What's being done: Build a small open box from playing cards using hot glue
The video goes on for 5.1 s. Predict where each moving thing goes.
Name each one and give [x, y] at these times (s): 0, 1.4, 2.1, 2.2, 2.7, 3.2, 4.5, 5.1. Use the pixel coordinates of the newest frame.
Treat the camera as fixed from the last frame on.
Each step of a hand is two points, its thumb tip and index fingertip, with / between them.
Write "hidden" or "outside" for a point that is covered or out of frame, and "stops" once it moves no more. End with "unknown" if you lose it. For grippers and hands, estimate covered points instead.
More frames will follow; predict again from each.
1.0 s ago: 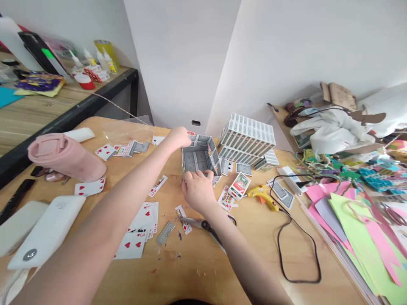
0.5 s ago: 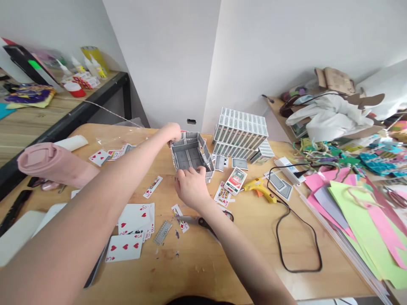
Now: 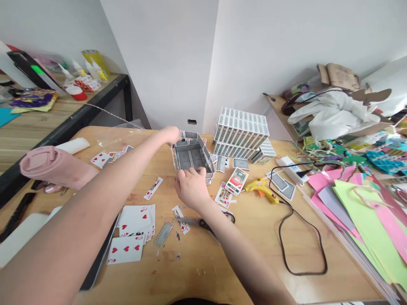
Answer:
open box of grey playing cards: [191, 158] [184, 168] [184, 177] [184, 178] [187, 183] [189, 185] [193, 188] [191, 188]
rectangular wall frame of playing cards: [193, 153] [185, 164] [186, 172] [186, 173] [188, 177] [190, 178] [194, 183] [193, 183]
right hand: [179, 179]/[180, 181] [181, 196]/[184, 200] [195, 203]/[197, 206] [194, 202]/[196, 205] [217, 170]/[217, 162] [217, 169]/[211, 167] [164, 198]/[170, 200] [199, 208]/[198, 209]

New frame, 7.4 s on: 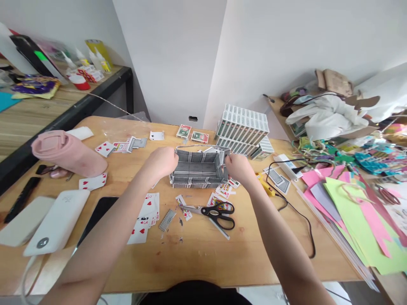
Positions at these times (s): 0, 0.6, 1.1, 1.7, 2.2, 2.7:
rectangular wall frame of playing cards: [200, 163] [204, 141] [207, 136] [202, 162] stops
left hand: [174, 156]/[174, 162] [178, 133]/[179, 135] [178, 148]/[180, 130] [182, 178]/[176, 152] [181, 166]/[176, 147] [179, 156]/[183, 154]
right hand: [228, 158]/[225, 168] [242, 129]/[232, 141] [243, 135]/[230, 137] [231, 169]/[228, 152] [224, 165]/[222, 152] [223, 146]/[216, 151]

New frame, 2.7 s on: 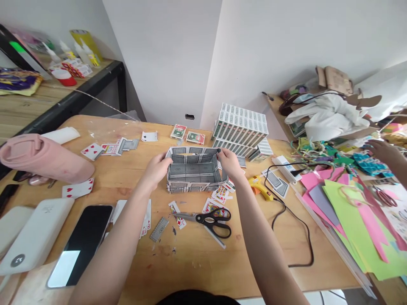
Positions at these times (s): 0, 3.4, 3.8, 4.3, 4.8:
rectangular wall frame of playing cards: [195, 165] [192, 170] [187, 168] stops
left hand: [172, 161]/[177, 158] [161, 178]/[164, 180] [155, 164]/[153, 170] [157, 157]/[153, 164] [166, 153]/[172, 158]
right hand: [219, 150]/[212, 154] [206, 182]/[214, 165] [208, 181]/[213, 171] [205, 177]/[210, 167] [216, 167]/[207, 166]

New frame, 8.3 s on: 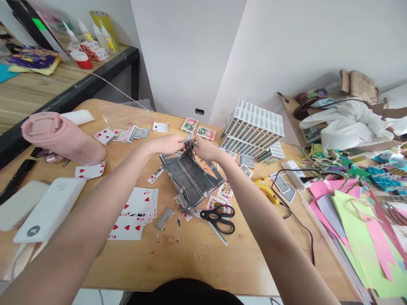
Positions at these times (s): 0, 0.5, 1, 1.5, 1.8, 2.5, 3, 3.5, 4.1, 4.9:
open box of grey playing cards: [191, 179] [190, 180] [190, 179] [191, 179] [193, 176] [200, 166] [200, 168] [199, 165] [196, 167] [190, 178]
rectangular wall frame of playing cards: [193, 174] [192, 176] [192, 175] [192, 175] [195, 171] [202, 161] [202, 163] [201, 160] [198, 161] [191, 170]
left hand: [184, 147]/[184, 152] [182, 153]/[180, 158] [178, 159]/[179, 159] [178, 157]/[174, 160] [184, 150]/[183, 147] [193, 186]/[194, 183] [195, 183]/[196, 184] [187, 183]/[191, 182] [194, 193]/[182, 188] [188, 169]/[189, 150]
right hand: [196, 148]/[192, 147] [192, 150]/[191, 153] [202, 165]/[199, 161] [200, 160]/[201, 160] [203, 157]/[203, 159] [213, 200]/[208, 187] [202, 198]/[209, 190] [210, 191]/[205, 185] [208, 191]/[209, 192] [215, 171]/[215, 157]

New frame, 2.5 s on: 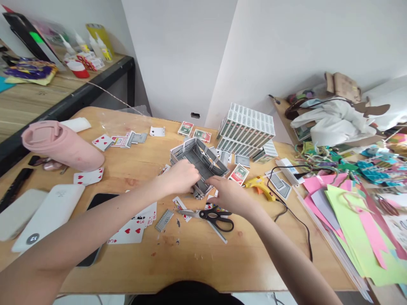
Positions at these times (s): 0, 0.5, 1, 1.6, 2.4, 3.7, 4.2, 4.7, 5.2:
open box of grey playing cards: [198, 167] [198, 169] [196, 166] [194, 168] [188, 179] [188, 179] [186, 181] [190, 169] [191, 170]
rectangular wall frame of playing cards: [199, 162] [199, 164] [198, 161] [196, 163] [189, 171] [188, 174] [186, 176] [190, 165] [191, 166]
left hand: [192, 187]/[192, 184] [193, 184]/[194, 184] [185, 183]/[189, 183] [193, 193]/[181, 189] [186, 170]/[187, 152] [192, 157]/[190, 162] [179, 166]/[184, 165] [178, 173]/[174, 154] [172, 173]/[171, 154]
right hand: [211, 199]/[206, 186] [201, 197]/[208, 190] [208, 190]/[203, 185] [207, 191]/[207, 192] [212, 171]/[212, 158] [211, 162]/[204, 158] [203, 157]/[201, 151] [200, 168]/[203, 163] [205, 167]/[206, 167]

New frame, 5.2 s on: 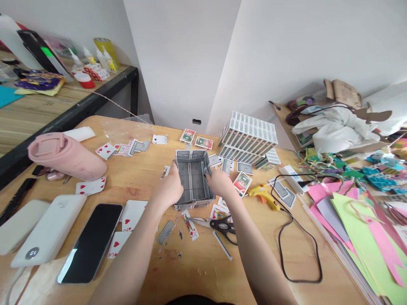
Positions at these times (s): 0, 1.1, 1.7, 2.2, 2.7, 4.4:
open box of grey playing cards: [193, 179] [198, 167] [191, 167] [185, 167] [185, 173] [198, 162]
rectangular wall frame of playing cards: [193, 175] [199, 156] [194, 154] [188, 150] hidden hidden
left hand: [175, 183]/[174, 162] [179, 172]/[182, 164] [199, 189]/[173, 165] unknown
right hand: [208, 175]/[208, 175] [233, 172]/[220, 160] [210, 191]/[213, 168] [179, 212]/[183, 181] [210, 179]/[208, 164] [209, 171]/[205, 164]

